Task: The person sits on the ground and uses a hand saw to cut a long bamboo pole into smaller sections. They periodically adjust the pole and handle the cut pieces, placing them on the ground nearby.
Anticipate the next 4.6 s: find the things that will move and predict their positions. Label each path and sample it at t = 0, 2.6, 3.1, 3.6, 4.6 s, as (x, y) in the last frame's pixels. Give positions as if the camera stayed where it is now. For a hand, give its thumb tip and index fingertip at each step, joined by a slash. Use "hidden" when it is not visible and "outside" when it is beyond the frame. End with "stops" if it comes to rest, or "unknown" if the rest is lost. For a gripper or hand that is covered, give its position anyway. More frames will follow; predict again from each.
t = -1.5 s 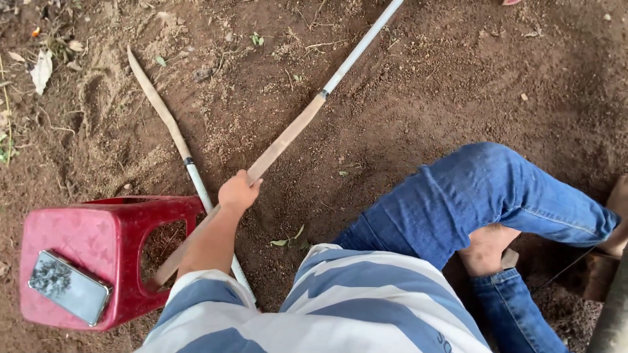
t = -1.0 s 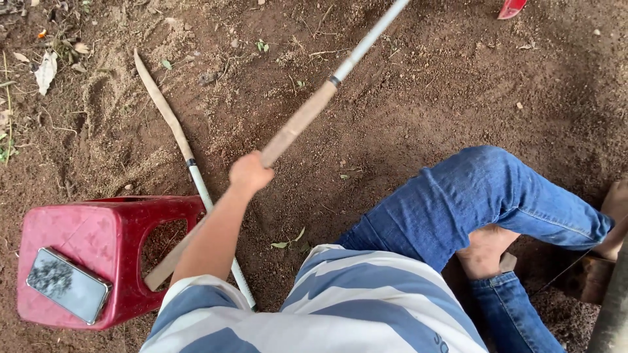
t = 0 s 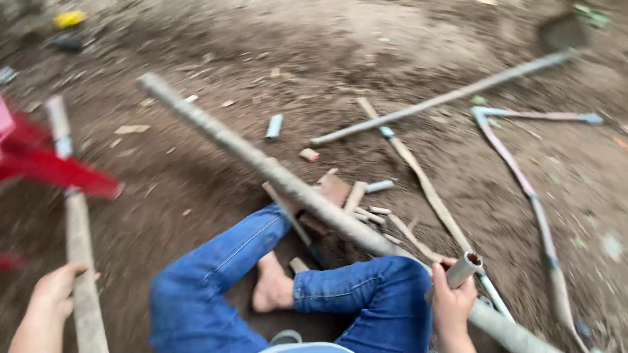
long tan hose with pale blue pipe section: (78, 235) (291, 256) outside outside outside
short grey pipe: (455, 275) hidden hidden hidden (339, 291)
left hand: (83, 264)/(91, 266) (261, 259)/(266, 251) outside outside (271, 319)/(268, 300)

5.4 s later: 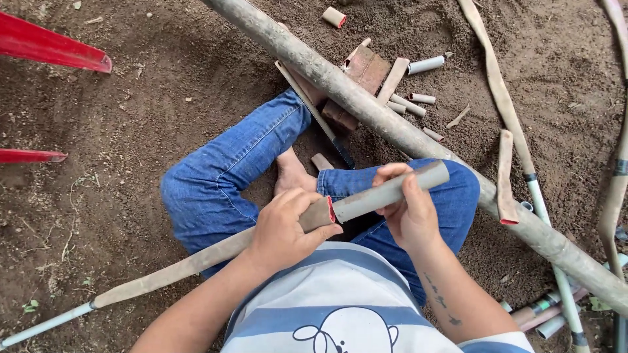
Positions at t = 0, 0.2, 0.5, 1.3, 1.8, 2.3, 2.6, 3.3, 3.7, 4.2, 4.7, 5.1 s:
long tan hose with pale blue pipe section: (177, 272) (176, 275) (178, 276) (184, 287) (211, 279) (194, 275) (181, 275) (170, 274) (169, 272) (165, 274) (165, 267) (112, 273)
short grey pipe: (391, 191) (411, 197) (364, 218) (365, 220) (381, 218) (369, 219) (351, 220) (351, 217) (351, 206) (374, 184) (374, 185) (468, 127)
left hand: (340, 228)/(324, 204) (337, 226)/(322, 204) (328, 220)/(320, 203) (317, 229)/(316, 209) (326, 272)/(293, 209) (304, 238)/(296, 200) (306, 226)/(305, 201) (317, 215)/(310, 202) (324, 213)/(312, 207) (316, 218)/(317, 201) (323, 229)/(319, 200) (179, 172)/(177, 156)
right hand: (415, 173)/(385, 171) (409, 192)/(398, 186) (345, 237)/(351, 210) (309, 241)/(329, 231) (304, 241)/(312, 221) (294, 235)/(315, 227) (295, 228)/(319, 229) (347, 227)/(343, 215) (355, 217)/(359, 203) (362, 191)/(360, 185) (366, 199)/(359, 187) (458, 148)/(466, 119)

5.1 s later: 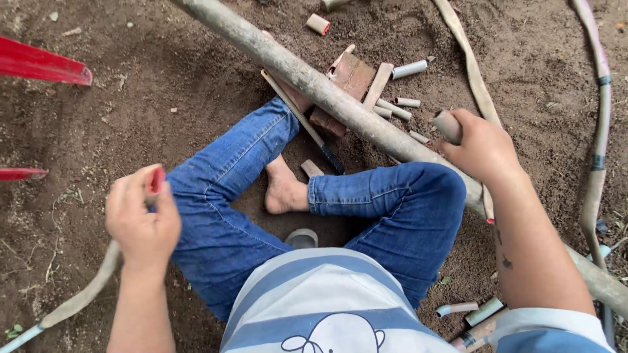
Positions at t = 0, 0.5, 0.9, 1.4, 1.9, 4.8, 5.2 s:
long tan hose with pale blue pipe section: (93, 289) (89, 260) (115, 249) stops
short grey pipe: (449, 128) (412, 134) (479, 94) stops
narrow hand saw with black handle: (303, 121) (303, 121) (301, 131) (304, 133) (309, 135) outside (567, 175)
left hand: (160, 182)/(158, 166) (173, 198)/(146, 184) (230, 217)/(222, 200) (316, 188)/(316, 185) (319, 184)/(318, 184) unknown
right hand: (441, 148)/(448, 119) (410, 146)/(420, 123) (337, 180)/(346, 173) (346, 177)/(347, 179) (339, 174)/(339, 170) (548, 264)/(550, 264) (497, 211)/(502, 215)

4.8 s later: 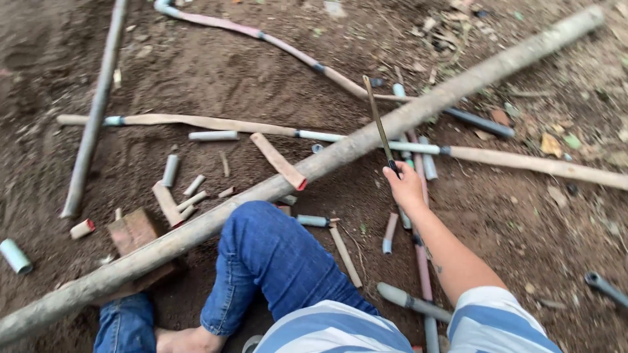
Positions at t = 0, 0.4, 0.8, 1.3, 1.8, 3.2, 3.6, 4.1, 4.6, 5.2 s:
short grey pipe: (213, 135) (213, 135) (213, 135) (213, 135) (213, 135) (139, 222) (185, 255) (139, 263) (171, 281) (168, 264)
narrow hand saw with black handle: (380, 126) (294, 141) (290, 146) (207, 207) (203, 130) (103, 182) (137, 226) (127, 214) (140, 242) (162, 195)
short flat tan hose piece with red lining: (278, 161) (278, 161) (263, 170) (164, 227) (136, 184) hidden (217, 193) stops
right hand: (385, 170)/(390, 166) (313, 186)/(325, 180) (301, 181)/(301, 181) (224, 249)/(220, 244) (209, 184)/(200, 181) (162, 223)/(161, 212) (188, 263)/(188, 250) (170, 265)/(174, 249) (189, 277)/(190, 261) (202, 246)/(201, 235)

